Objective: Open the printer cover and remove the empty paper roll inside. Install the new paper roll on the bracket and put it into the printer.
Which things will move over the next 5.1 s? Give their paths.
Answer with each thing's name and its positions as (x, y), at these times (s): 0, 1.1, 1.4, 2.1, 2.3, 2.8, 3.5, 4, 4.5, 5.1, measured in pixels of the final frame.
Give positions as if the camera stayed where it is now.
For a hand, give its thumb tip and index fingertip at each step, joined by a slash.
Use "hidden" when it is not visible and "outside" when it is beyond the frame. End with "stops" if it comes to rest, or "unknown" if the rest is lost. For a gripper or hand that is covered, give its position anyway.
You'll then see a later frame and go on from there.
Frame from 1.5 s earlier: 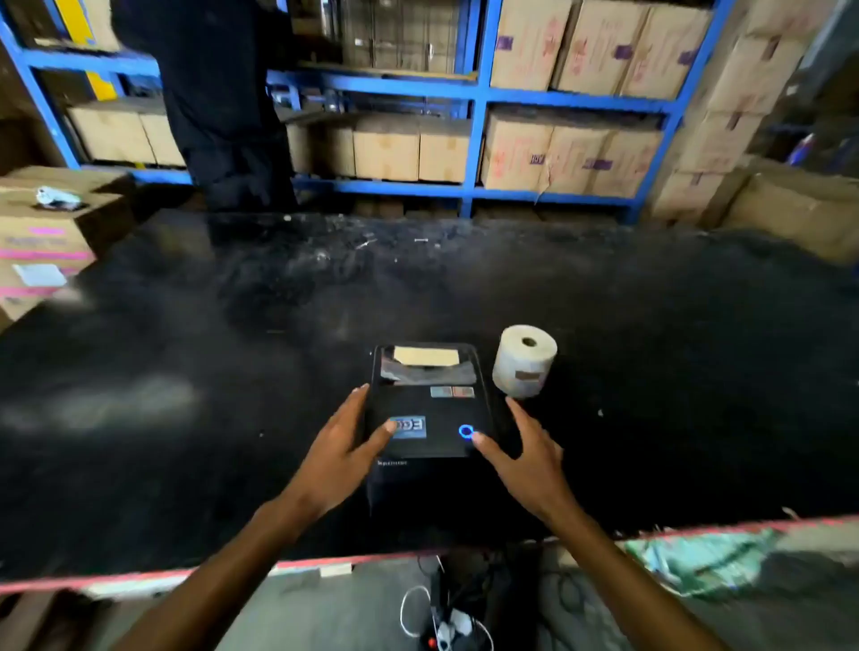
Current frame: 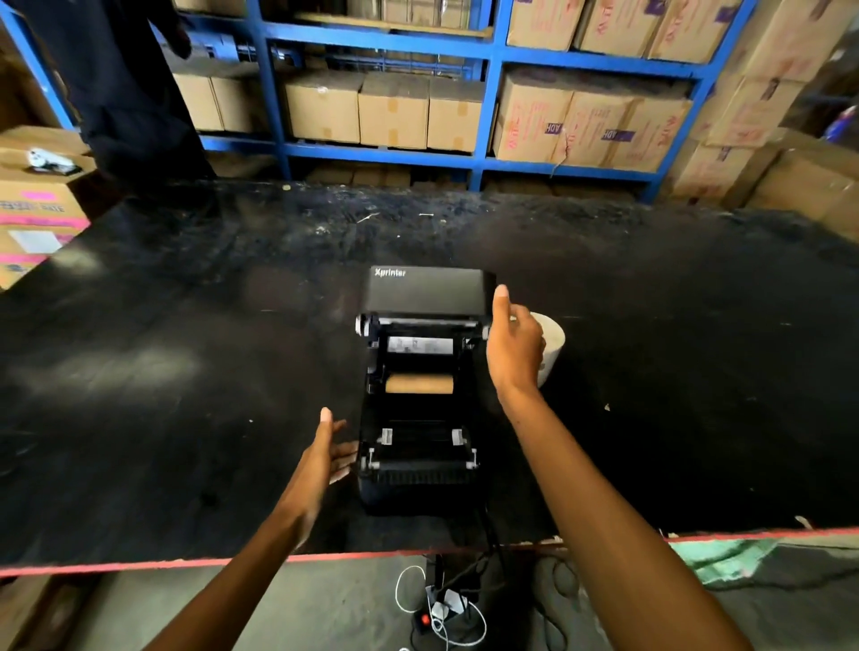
black label printer cover: (424, 306) (426, 281) stops
white paper roll: (548, 345) (548, 345) (548, 345) (548, 345) (548, 345) (548, 345) (528, 345) (571, 349) (618, 350) (599, 367)
empty brown cardboard core: (419, 384) (418, 382) (499, 348) (635, 430) (634, 432) (567, 396) (583, 431) stops
black roll spindle bracket: hidden (457, 381) (540, 340) (674, 425) (672, 426) (614, 442) (591, 454) stops
black spindle end plate: hidden (380, 376) (460, 340) (584, 406) (598, 404) (591, 407) hidden hidden hidden hidden
small strip of brown tape: (531, 367) (531, 367) (531, 367) (531, 367) (531, 367) (531, 367) (560, 354) (583, 344) (644, 355) (661, 454)
left hand: (328, 410)/(349, 416) (386, 375)/(379, 372) (473, 344)/(464, 332) (588, 415)/(574, 397) (613, 405)/(604, 406) (555, 402)/(549, 390) (503, 350)/(508, 365) (568, 332)/(564, 347) (626, 344)/(610, 355) (600, 353)/(592, 364)
right hand: (503, 289)/(488, 319) (456, 382)/(450, 372) (526, 348)/(522, 337) (668, 417)/(664, 433) (663, 419)/(668, 434) (637, 422)/(651, 442) (523, 356)/(527, 331) (597, 331)/(585, 342) (643, 355)/(642, 351) (660, 452)/(665, 449)

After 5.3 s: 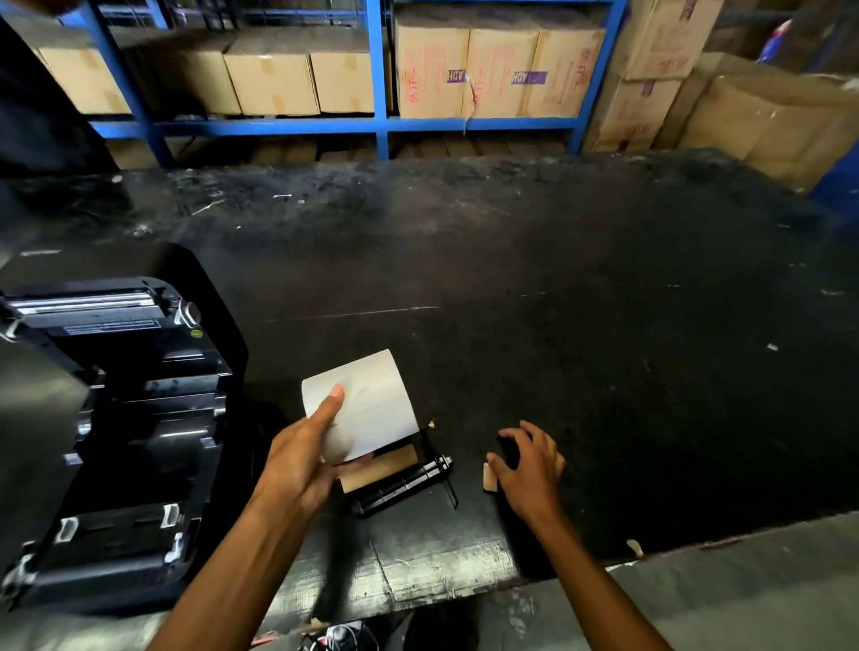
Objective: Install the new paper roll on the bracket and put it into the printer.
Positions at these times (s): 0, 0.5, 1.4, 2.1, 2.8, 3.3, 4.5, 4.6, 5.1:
white paper roll: (360, 405) (324, 406) (337, 381) (421, 365) (453, 395) (380, 394) (111, 443) (93, 438) (84, 428)
black roll spindle bracket: (407, 486) (434, 443) (419, 354) (411, 373) (404, 388) hidden (182, 416) (164, 408) (151, 401)
black spindle end plate: hidden hidden hidden hidden (381, 386) (323, 387) hidden hidden hidden
left hand: (346, 394)/(356, 405) (297, 392)/(303, 397) (307, 373)/(316, 369) (375, 336)/(384, 352) (381, 410)/(381, 399) (329, 427)/(323, 375) (25, 431)/(83, 441) (29, 436)/(68, 454) (50, 448)/(71, 435)
right hand: (485, 455)/(495, 439) (462, 422)/(471, 413) (443, 355)/(456, 329) (446, 334)/(432, 333) (480, 364)/(466, 365) (404, 359)/(392, 359) (138, 409)/(184, 371) (110, 407)/(176, 360) (95, 419)/(137, 362)

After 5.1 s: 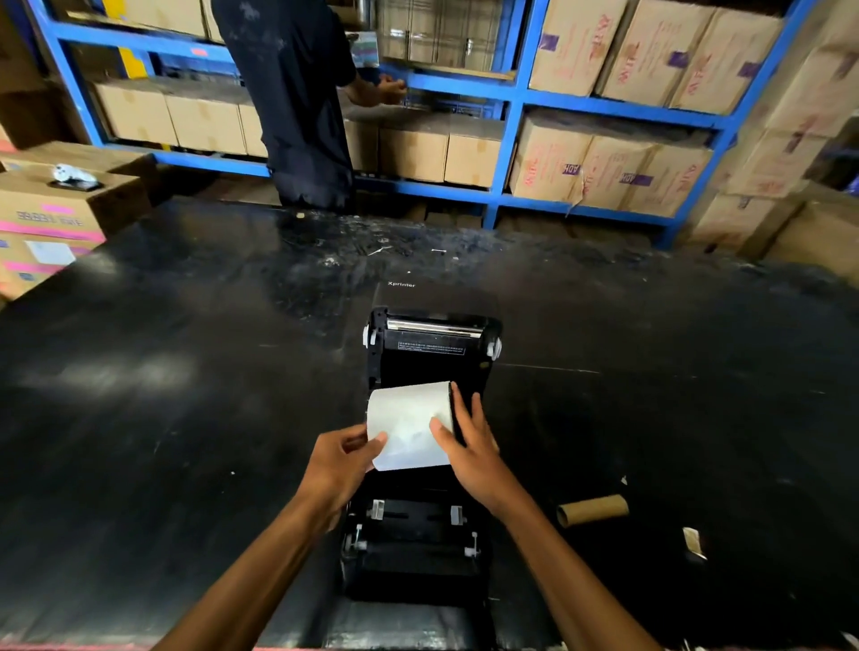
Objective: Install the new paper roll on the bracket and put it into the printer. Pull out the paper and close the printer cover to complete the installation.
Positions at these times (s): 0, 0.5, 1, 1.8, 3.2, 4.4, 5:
white paper roll: (409, 425) (424, 434) (426, 449) (425, 451) stops
left hand: (387, 436)/(394, 429) (396, 448)/(402, 434) (398, 448)/(395, 465) (386, 484)/(381, 472) (379, 488)/(377, 463) (379, 488)/(376, 466) (380, 481)/(378, 465)
right hand: (431, 420)/(452, 380) (443, 438)/(465, 399) (444, 458)/(463, 426) (456, 482)/(457, 495) (449, 493)/(449, 503) stops

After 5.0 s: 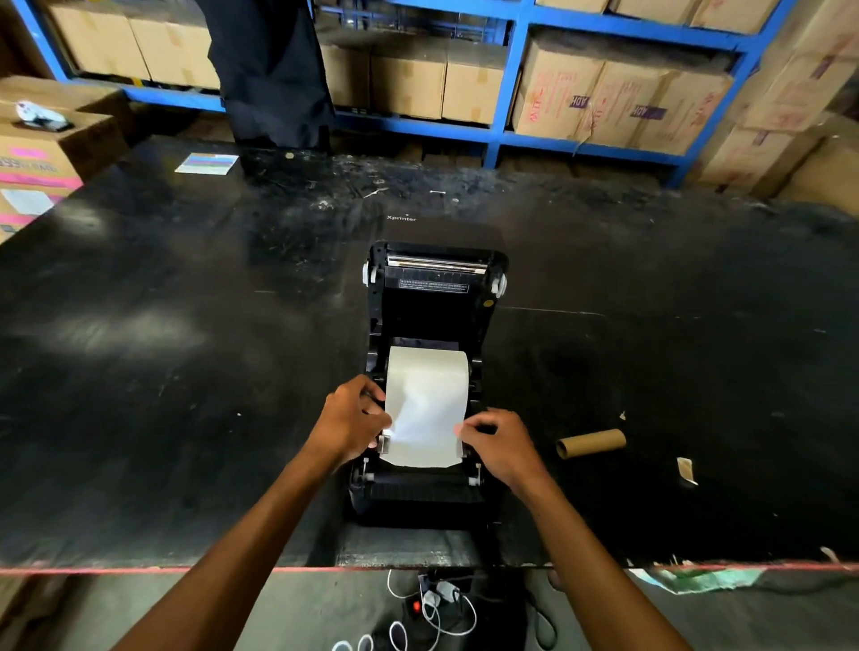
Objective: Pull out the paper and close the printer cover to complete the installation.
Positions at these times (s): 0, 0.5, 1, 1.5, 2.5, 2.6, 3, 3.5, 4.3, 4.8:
black label printer cover: (435, 274) (435, 274) (435, 274) (435, 274) (427, 273) (427, 270) (428, 345) (422, 401) stops
white paper roll: (427, 392) (425, 394) (427, 397) (433, 417) (438, 425) (438, 425) (438, 425) hidden hidden hidden
left hand: (384, 419)/(382, 404) (379, 428)/(379, 408) (391, 434)/(386, 418) (389, 523)/(396, 520) (335, 448)/(348, 484) (335, 449)/(352, 483) (317, 440)/(345, 485) (367, 447)/(315, 449) (359, 455)/(366, 480) (358, 454)/(365, 479)
right hand: (451, 426)/(455, 443) (445, 456)/(457, 424) (442, 476)/(441, 478) (447, 529)/(445, 534) (445, 274)/(466, 227) (444, 276)/(464, 231) (465, 382)/(479, 339) (466, 475)/(492, 396) (474, 471)/(471, 445) (475, 471)/(473, 444)

